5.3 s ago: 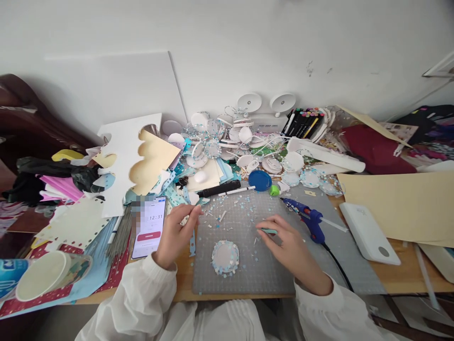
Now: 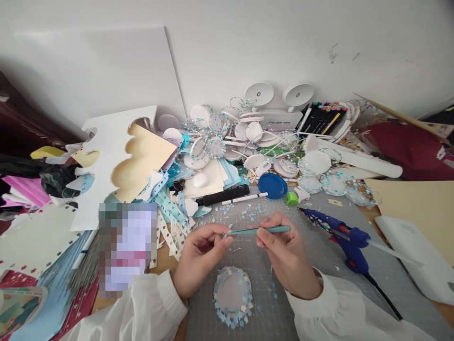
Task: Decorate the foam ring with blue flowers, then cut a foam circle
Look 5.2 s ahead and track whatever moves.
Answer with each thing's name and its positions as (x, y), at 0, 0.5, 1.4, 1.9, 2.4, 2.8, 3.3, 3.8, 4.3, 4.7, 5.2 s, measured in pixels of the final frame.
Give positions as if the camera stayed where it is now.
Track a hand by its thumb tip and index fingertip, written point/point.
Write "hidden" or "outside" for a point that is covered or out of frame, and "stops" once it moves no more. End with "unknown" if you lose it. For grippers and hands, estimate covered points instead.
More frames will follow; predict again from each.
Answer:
teal tweezers: (258, 231) (258, 230) (280, 219) (236, 292) (215, 272) (214, 268) (216, 281) (218, 279) (219, 279) (218, 274) (220, 275)
blue hot glue gun: (343, 235) (343, 235) (343, 235) (343, 235) (343, 235) (347, 222) (283, 222) (282, 222) (281, 222) (334, 217) (369, 239)
tiny blue paper flower: (226, 235) (228, 231) (247, 217) (235, 225) (224, 233) (226, 231) (230, 232) (235, 231) (236, 231) (230, 229) hidden
left hand: (230, 237)/(231, 235) (228, 235)/(228, 241) (215, 222)/(219, 242) (227, 235)/(216, 262) (225, 232)/(222, 260) (228, 233)/(220, 261) (235, 242)/(224, 273) (237, 244)/(224, 274) (236, 246)/(224, 274) (230, 238)/(225, 267) (223, 233)/(228, 262)
right hand: (260, 229)/(264, 231) (260, 229)/(264, 229) (273, 218)/(281, 218) (229, 266)/(216, 270) (348, 266)/(368, 256) (324, 234)/(343, 233) (275, 234)/(282, 235) (278, 235)/(286, 240) (278, 235)/(285, 242) (315, 227)/(329, 227) (377, 275)/(392, 268)

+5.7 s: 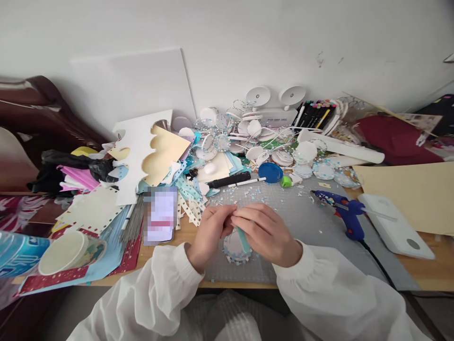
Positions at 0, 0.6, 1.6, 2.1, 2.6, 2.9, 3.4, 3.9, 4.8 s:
teal tweezers: (241, 235) (255, 201) stops
left hand: (237, 204)/(225, 227) (237, 232)/(234, 231) stops
right hand: (241, 226)/(225, 221) (254, 198)/(255, 201) (251, 200)/(252, 206) (249, 202)/(251, 208) (252, 199)/(253, 204) stops

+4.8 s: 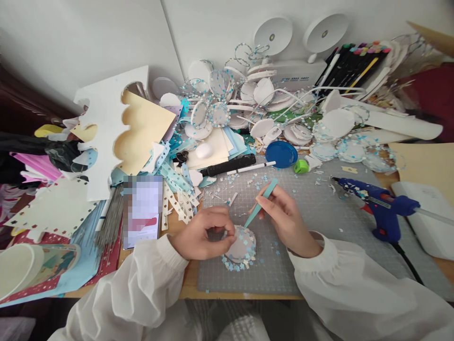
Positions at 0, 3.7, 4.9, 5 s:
teal tweezers: (260, 204) (281, 182) (247, 180) (250, 179)
left hand: (236, 238)/(232, 244) outside (236, 241)/(245, 228) (232, 233)/(242, 227)
right hand: (259, 196)/(259, 202) (267, 181)/(271, 179) (236, 181)/(236, 181) (238, 180)/(239, 180)

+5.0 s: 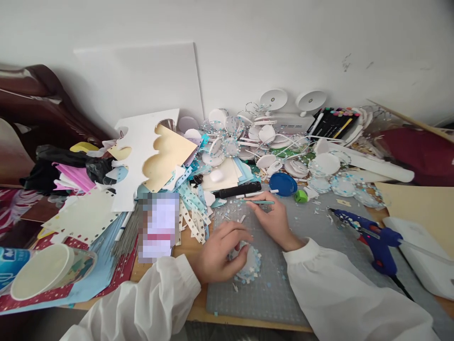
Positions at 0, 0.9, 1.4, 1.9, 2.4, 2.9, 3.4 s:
teal tweezers: (260, 202) (265, 209) (264, 210) (272, 208) (270, 216) (269, 212) (276, 206)
tiny blue paper flower: (244, 200) (239, 220) (239, 220) (242, 219) (241, 223) (242, 222) (247, 217)
left hand: (245, 248)/(255, 242) (238, 224)/(239, 217) (237, 221)/(238, 224) (240, 225)/(241, 228) (240, 226)/(241, 228) (242, 227)/(241, 229) (237, 221)/(238, 227)
right hand: (249, 202)/(250, 202) (259, 209)/(264, 210) (257, 211)/(262, 212) (264, 210)/(268, 207) (259, 219)/(262, 219) (261, 215)/(265, 215) (268, 205)/(273, 206)

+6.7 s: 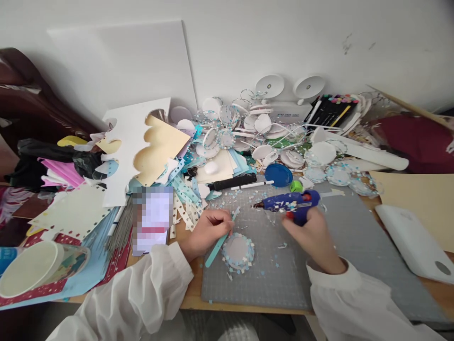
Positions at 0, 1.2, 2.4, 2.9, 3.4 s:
teal tweezers: (219, 244) (221, 250) (224, 243) (225, 242) (282, 206)
blue hot glue gun: hidden (282, 210) (348, 221) stops
tiny blue paper flower: (237, 211) (242, 218) hidden hidden (247, 218)
left hand: (236, 225)/(229, 239) (240, 230)/(227, 241) (232, 215)/(232, 232) (228, 211)/(218, 225) (235, 214)/(233, 230)

